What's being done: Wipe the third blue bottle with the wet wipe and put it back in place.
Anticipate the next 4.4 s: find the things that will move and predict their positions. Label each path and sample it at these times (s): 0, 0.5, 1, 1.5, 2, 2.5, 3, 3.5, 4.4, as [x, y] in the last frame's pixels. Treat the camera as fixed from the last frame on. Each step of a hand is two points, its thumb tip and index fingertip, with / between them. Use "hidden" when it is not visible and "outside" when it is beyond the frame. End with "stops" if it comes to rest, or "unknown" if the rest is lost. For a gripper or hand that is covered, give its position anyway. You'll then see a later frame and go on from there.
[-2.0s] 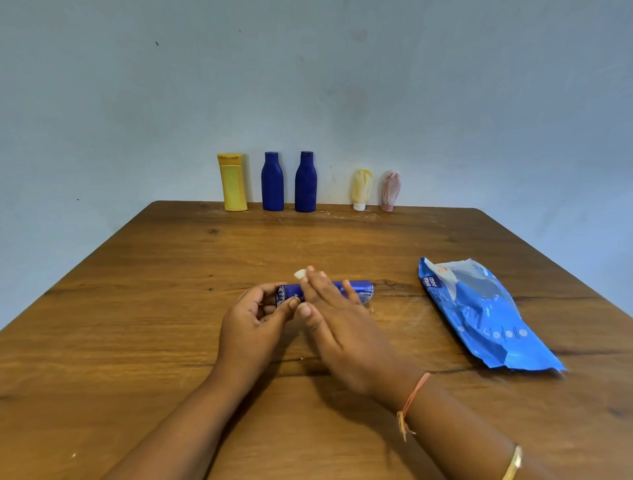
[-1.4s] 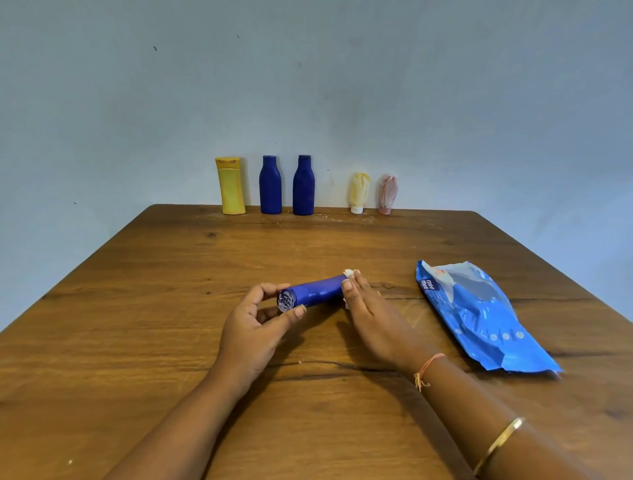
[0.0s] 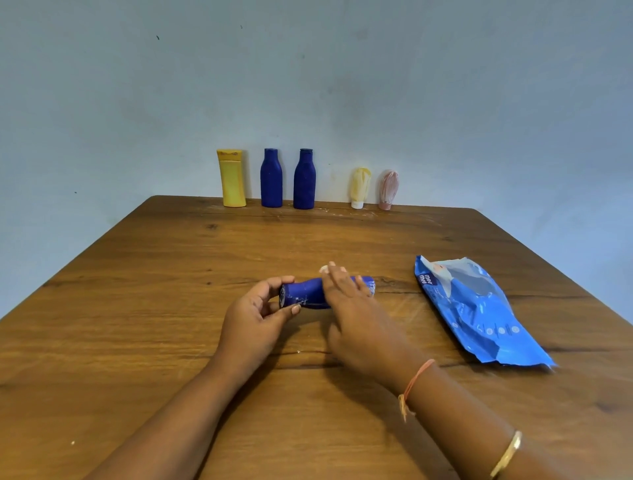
white wet wipe: [324, 269] [318, 268] [312, 267] [300, 278] [371, 281] [331, 284] [332, 284] [280, 292] [342, 281]
left hand: [298, 309]/[297, 277] [295, 307]/[295, 276] [298, 309]/[294, 281] [293, 307]/[295, 282] [290, 300]/[286, 276] [297, 309]/[289, 279] [297, 306]/[287, 277] [291, 306]/[286, 285] [299, 311]/[288, 283]
right hand: [329, 317]/[319, 259] [354, 282]/[360, 263] [291, 306]/[298, 268] [260, 312]/[271, 272] [372, 276]/[366, 266] [339, 263]/[331, 256] [331, 286]/[329, 261] [291, 325]/[280, 266] [350, 318]/[343, 265]

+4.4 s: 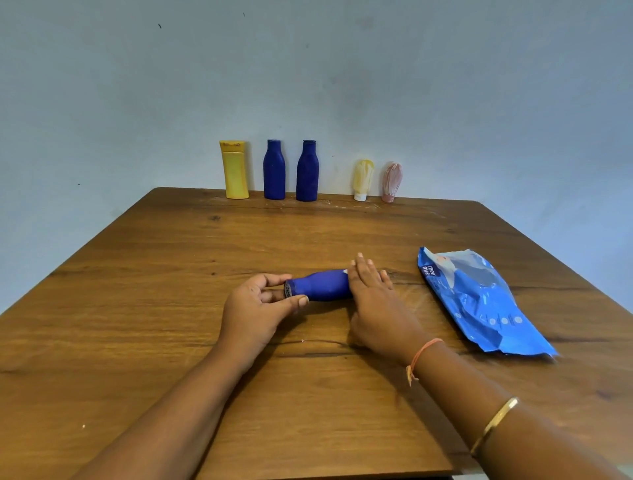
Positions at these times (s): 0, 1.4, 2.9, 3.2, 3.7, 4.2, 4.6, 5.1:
white wet wipe: [346, 271] hidden hidden [357, 260] hidden hidden hidden [344, 270]
left hand: [303, 301]/[293, 273] [309, 297]/[297, 282] [296, 301]/[300, 282] [305, 300]/[300, 278] [304, 299]/[299, 283] [303, 299]/[301, 288] [305, 301]/[304, 273] [304, 298]/[296, 273]
right hand: [354, 308]/[347, 255] [351, 303]/[337, 258] [297, 332]/[280, 268] [362, 300]/[355, 247] [355, 302]/[343, 249] [321, 309]/[306, 254] [357, 300]/[350, 254] [353, 310]/[341, 260]

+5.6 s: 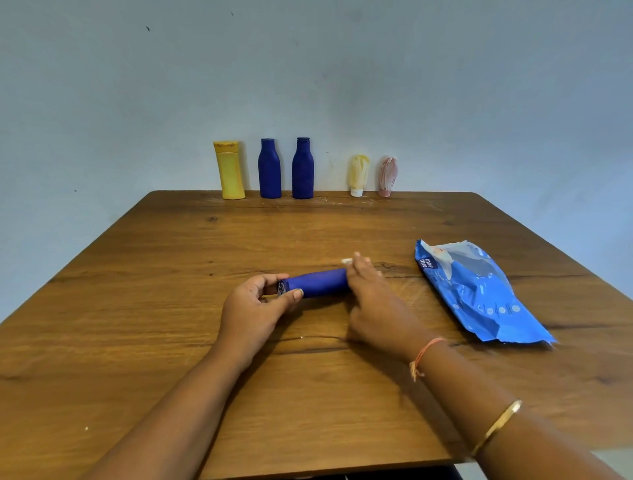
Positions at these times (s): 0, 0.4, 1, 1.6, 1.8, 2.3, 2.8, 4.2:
blue bottle: [324, 283] [333, 280] [329, 283] [325, 282] [327, 282] [335, 271] [334, 265] [318, 260]
white wet wipe: [347, 261] [298, 271] [305, 263] [318, 258] [359, 258] [376, 241] [352, 238] hidden
left hand: [298, 293]/[291, 273] [296, 289]/[293, 280] [288, 271]/[293, 281] [297, 286]/[298, 275] [291, 285]/[294, 268] [295, 294]/[299, 267] [346, 280]/[345, 236] [329, 263]/[335, 239]
right hand: [354, 306]/[344, 252] [320, 319]/[299, 262] [310, 312]/[301, 253] [328, 309]/[317, 253] [362, 293]/[360, 249] [379, 250]/[378, 223] [343, 251]/[346, 209] [361, 283]/[344, 221]

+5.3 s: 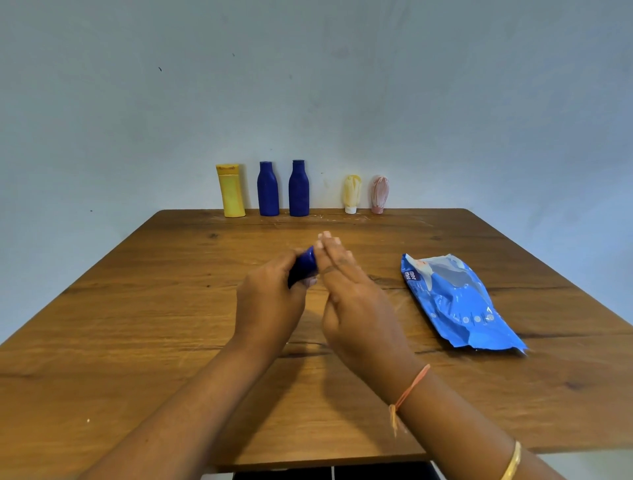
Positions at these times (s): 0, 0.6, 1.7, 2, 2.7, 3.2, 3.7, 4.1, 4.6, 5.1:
white wet wipe: hidden hidden hidden hidden [359, 246] [324, 251] [323, 257] [333, 256] [329, 247] [313, 255]
left hand: [311, 272]/[312, 251] [308, 275]/[316, 258] [291, 264]/[284, 262] [299, 265]/[293, 255] [321, 287]/[305, 258] [321, 284]/[308, 257] [312, 281]/[303, 253] [308, 280]/[307, 258] stops
right hand: [333, 288]/[317, 241] [323, 310]/[306, 250] [309, 307]/[319, 267] [312, 292]/[315, 290] [365, 244]/[356, 212] [332, 261]/[317, 220] [328, 265]/[311, 226] [336, 255]/[317, 224] [333, 252]/[315, 220] [321, 258]/[304, 225]

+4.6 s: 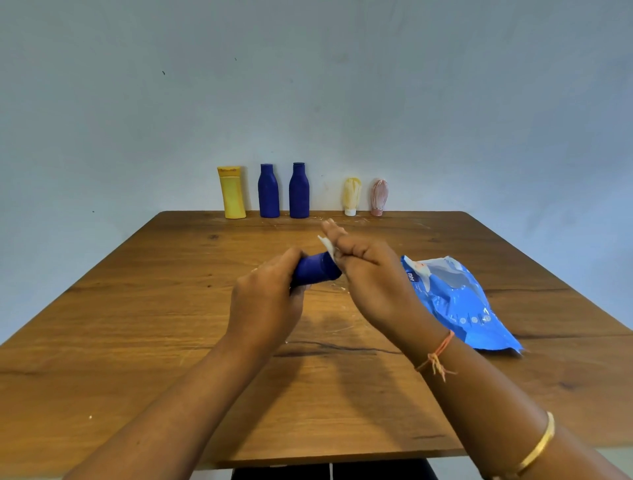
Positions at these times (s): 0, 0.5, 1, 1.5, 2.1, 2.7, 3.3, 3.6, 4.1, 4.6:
blue bottle: [300, 272] [299, 275] [303, 275] [301, 273] [313, 279] [317, 266] [317, 265] [306, 261] [314, 230] [327, 200]
white wet wipe: [328, 247] [313, 256] [325, 251] [331, 252] [337, 265] [331, 241] [355, 263] [359, 290] [364, 286] hidden
left hand: [306, 283]/[308, 263] [307, 280]/[310, 259] [314, 283]/[314, 261] [312, 282]/[311, 259] [298, 293]/[314, 262] [330, 267]/[321, 257] [323, 273]/[314, 250] [324, 260]/[303, 239] [323, 234]/[309, 211] [330, 200]/[315, 184]
right hand: [332, 252]/[315, 221] [321, 259]/[304, 226] [331, 252]/[314, 218] [334, 253]/[317, 223] [338, 256]/[311, 255] [335, 255]/[330, 207] [351, 243]/[324, 226] [349, 283]/[334, 278] [342, 267]/[342, 254] [334, 218]/[328, 204]

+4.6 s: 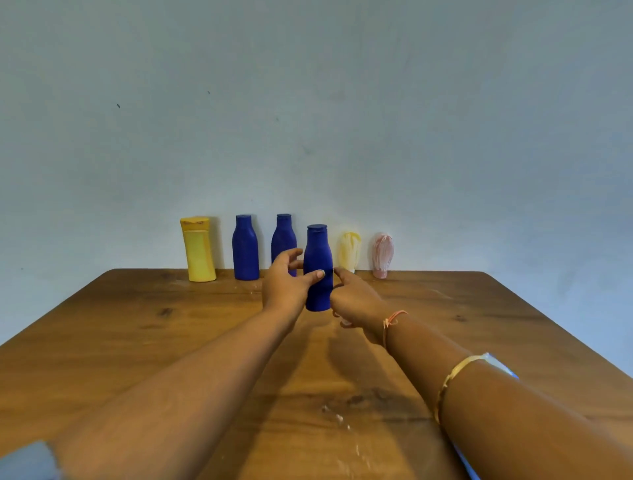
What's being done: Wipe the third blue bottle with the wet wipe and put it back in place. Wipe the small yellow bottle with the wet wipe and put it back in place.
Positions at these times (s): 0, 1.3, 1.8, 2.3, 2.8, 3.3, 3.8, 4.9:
blue bottle: [318, 267] [320, 250] stops
white wet wipe: hidden [342, 286] [376, 284] [387, 293] [392, 294] [400, 336] [387, 428] [318, 463]
small yellow bottle with white cap: [348, 252] [348, 252] [348, 252] [349, 252] [343, 265] [349, 327] [305, 465] [286, 466]
left hand: [321, 269]/[302, 246] [314, 268]/[303, 241] [346, 279]/[336, 269] [366, 278]/[358, 266] [360, 283]/[351, 272] [326, 328]/[339, 321] [268, 469]/[273, 423] [262, 476]/[260, 424]
right hand: [327, 297]/[319, 274] [337, 268]/[336, 258] [370, 267]/[364, 267] [377, 273]/[371, 276] [379, 273]/[379, 274] [396, 337]/[378, 317] [376, 411]/[347, 381] [286, 445]/[302, 400]

